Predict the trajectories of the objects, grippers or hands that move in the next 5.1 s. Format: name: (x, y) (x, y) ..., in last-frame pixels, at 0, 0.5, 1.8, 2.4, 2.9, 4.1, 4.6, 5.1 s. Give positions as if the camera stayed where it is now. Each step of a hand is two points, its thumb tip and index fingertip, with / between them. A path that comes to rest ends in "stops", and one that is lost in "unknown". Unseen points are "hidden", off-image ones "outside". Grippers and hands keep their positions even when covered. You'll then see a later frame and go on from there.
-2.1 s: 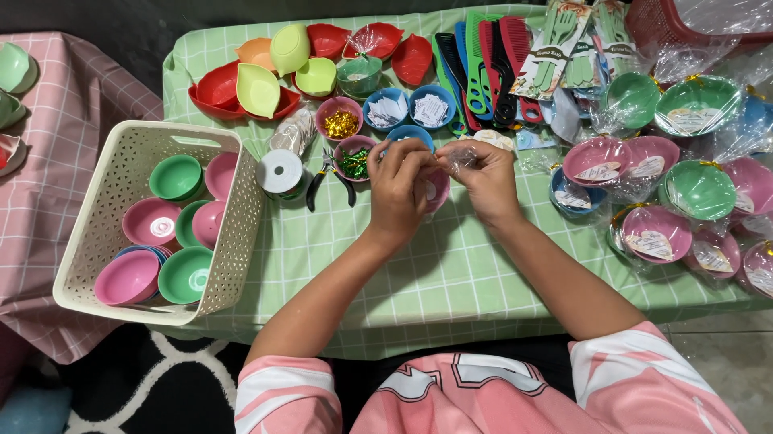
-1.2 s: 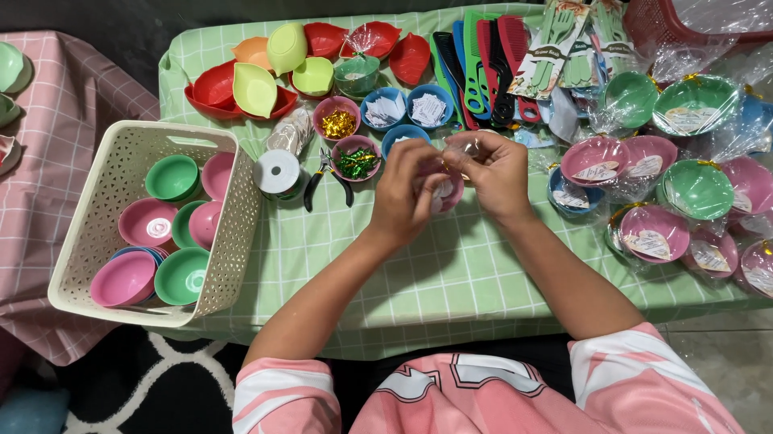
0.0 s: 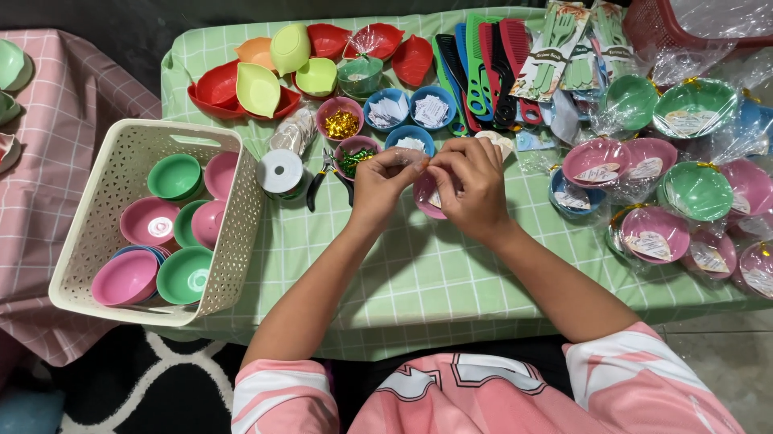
pink bowl wrapped in clear plastic: (435, 194) (433, 199) (431, 210) (439, 216) (437, 217) (440, 215) (427, 208) (428, 214)
left hand: (428, 163)/(426, 157) (431, 168)/(434, 167) (438, 183)/(422, 142) (444, 187)/(430, 154) (441, 193)/(425, 156) (440, 189)/(425, 153) (431, 180)/(408, 146) (436, 191)/(415, 150)
right hand: (428, 163)/(434, 166) (441, 162)/(443, 174) (451, 147)/(441, 156) (450, 150)/(448, 155) (428, 171)/(431, 171) (423, 171)/(425, 163) (442, 166)/(449, 134) (426, 170)/(428, 158)

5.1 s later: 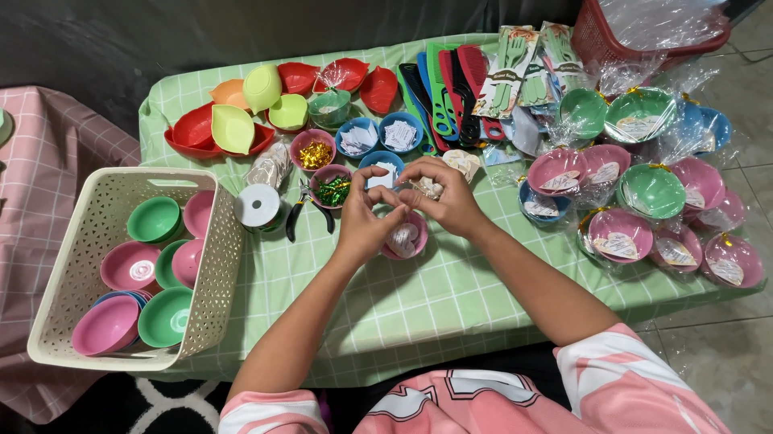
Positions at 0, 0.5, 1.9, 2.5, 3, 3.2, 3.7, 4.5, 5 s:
pink bowl wrapped in clear plastic: (403, 234) (412, 235) (551, 181) stops
clear plastic bag: hidden hidden hidden hidden hidden hidden (681, 16) outside (403, 180)
left hand: (408, 211)/(385, 174) (415, 210)/(400, 184) (411, 203)/(408, 181) (407, 201)/(408, 190) (404, 199)/(406, 191) (404, 197)/(406, 191) (405, 199)/(407, 193) (402, 198)/(406, 189) (400, 198)/(391, 188)
right hand: (394, 193)/(396, 181) (402, 176)/(403, 181) (696, 34)/(695, 31) (676, 25)/(671, 31) outside outside (657, 24)/(669, 26) outside (420, 191)/(432, 182)

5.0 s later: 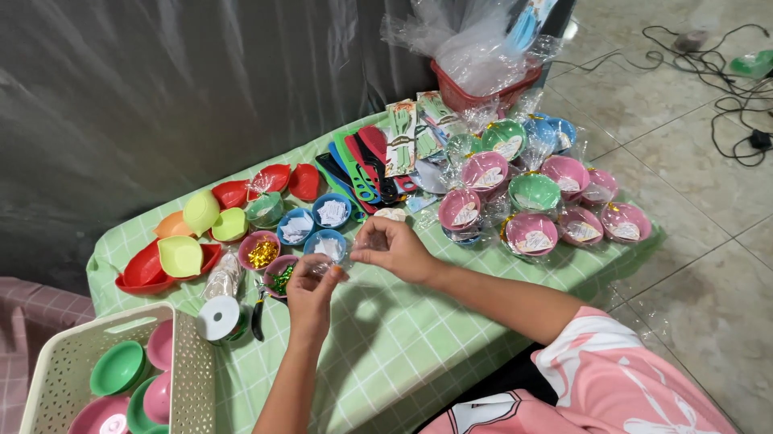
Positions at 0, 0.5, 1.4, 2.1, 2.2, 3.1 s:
clear plastic bag: (335, 251) (332, 264) (347, 278) (369, 324) (375, 321) (376, 363)
left hand: (338, 267)/(329, 261) (297, 262)/(286, 248) (293, 257)/(281, 250) (342, 280)/(342, 280) (343, 286)/(344, 284) (335, 316)/(326, 288)
right hand: (350, 255)/(358, 245) (363, 232)/(365, 230) (386, 204)/(376, 223) (355, 295)/(353, 291) (354, 287)/(356, 286) (364, 314)/(365, 313)

